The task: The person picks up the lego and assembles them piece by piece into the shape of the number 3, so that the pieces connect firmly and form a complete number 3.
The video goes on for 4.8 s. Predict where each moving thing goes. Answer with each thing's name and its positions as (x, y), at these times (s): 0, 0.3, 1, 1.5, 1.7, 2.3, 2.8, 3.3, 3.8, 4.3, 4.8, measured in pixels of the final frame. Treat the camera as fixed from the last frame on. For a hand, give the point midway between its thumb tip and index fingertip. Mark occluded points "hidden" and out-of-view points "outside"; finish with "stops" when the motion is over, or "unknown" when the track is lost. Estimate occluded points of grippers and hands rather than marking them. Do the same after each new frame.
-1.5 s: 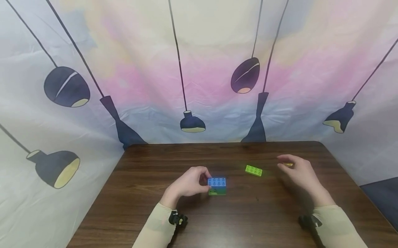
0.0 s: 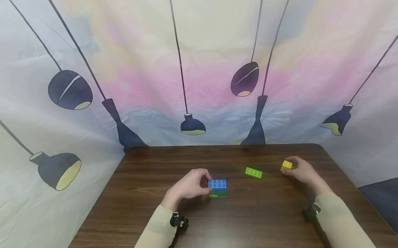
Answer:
yellow square lego brick: (287, 166) (286, 167) (287, 167) (287, 166) (287, 167) (286, 165) (279, 164) (275, 163) (273, 165) (268, 166) (261, 169)
right hand: (281, 166) (283, 168) (284, 168) (284, 168) (284, 168) (283, 166) (275, 165) (270, 165) (268, 166) (262, 168) (256, 171)

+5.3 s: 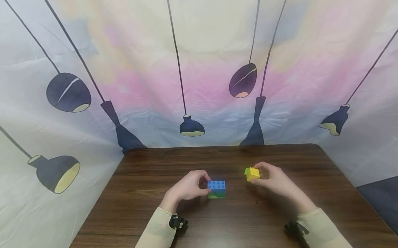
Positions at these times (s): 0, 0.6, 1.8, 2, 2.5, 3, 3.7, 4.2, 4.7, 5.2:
yellow square lego brick: (252, 174) (241, 177) (223, 178) stops
right hand: (247, 176) (236, 178) (216, 180) stops

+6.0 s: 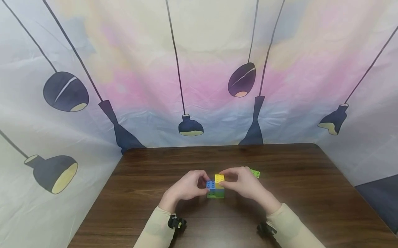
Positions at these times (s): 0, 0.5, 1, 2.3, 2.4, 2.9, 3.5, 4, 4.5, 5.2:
right hand: (215, 181) (214, 181) (215, 181) (216, 182) (216, 182) (216, 182) (216, 182) (216, 182) (216, 182) (225, 177)

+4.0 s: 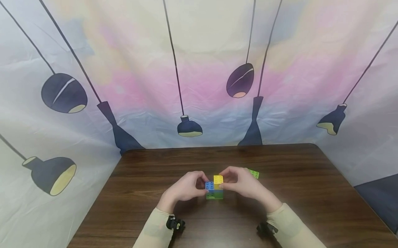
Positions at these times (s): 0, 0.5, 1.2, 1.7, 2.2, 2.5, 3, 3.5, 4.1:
right hand: (215, 183) (215, 183) (224, 178) (237, 170) (242, 169) (245, 169) (249, 172) (250, 174) (249, 176)

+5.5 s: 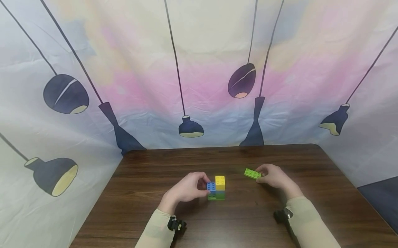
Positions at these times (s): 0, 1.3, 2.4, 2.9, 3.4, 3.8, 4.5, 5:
lime green flat lego plate: (252, 174) (250, 170) (239, 165) (234, 166) (229, 169) (223, 172) (218, 177) (218, 178)
right hand: (252, 177) (249, 173) (238, 168) (234, 169) (229, 172) (224, 174) (219, 179) (219, 180)

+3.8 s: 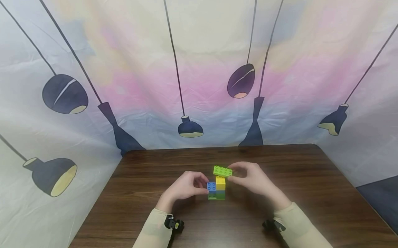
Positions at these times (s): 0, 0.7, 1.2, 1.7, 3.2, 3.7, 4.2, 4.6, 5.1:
lime green flat lego plate: (223, 172) (217, 177) stops
right hand: (223, 174) (218, 179) (218, 180) (218, 181) (216, 180) (216, 181) (216, 181) (218, 182) (221, 190)

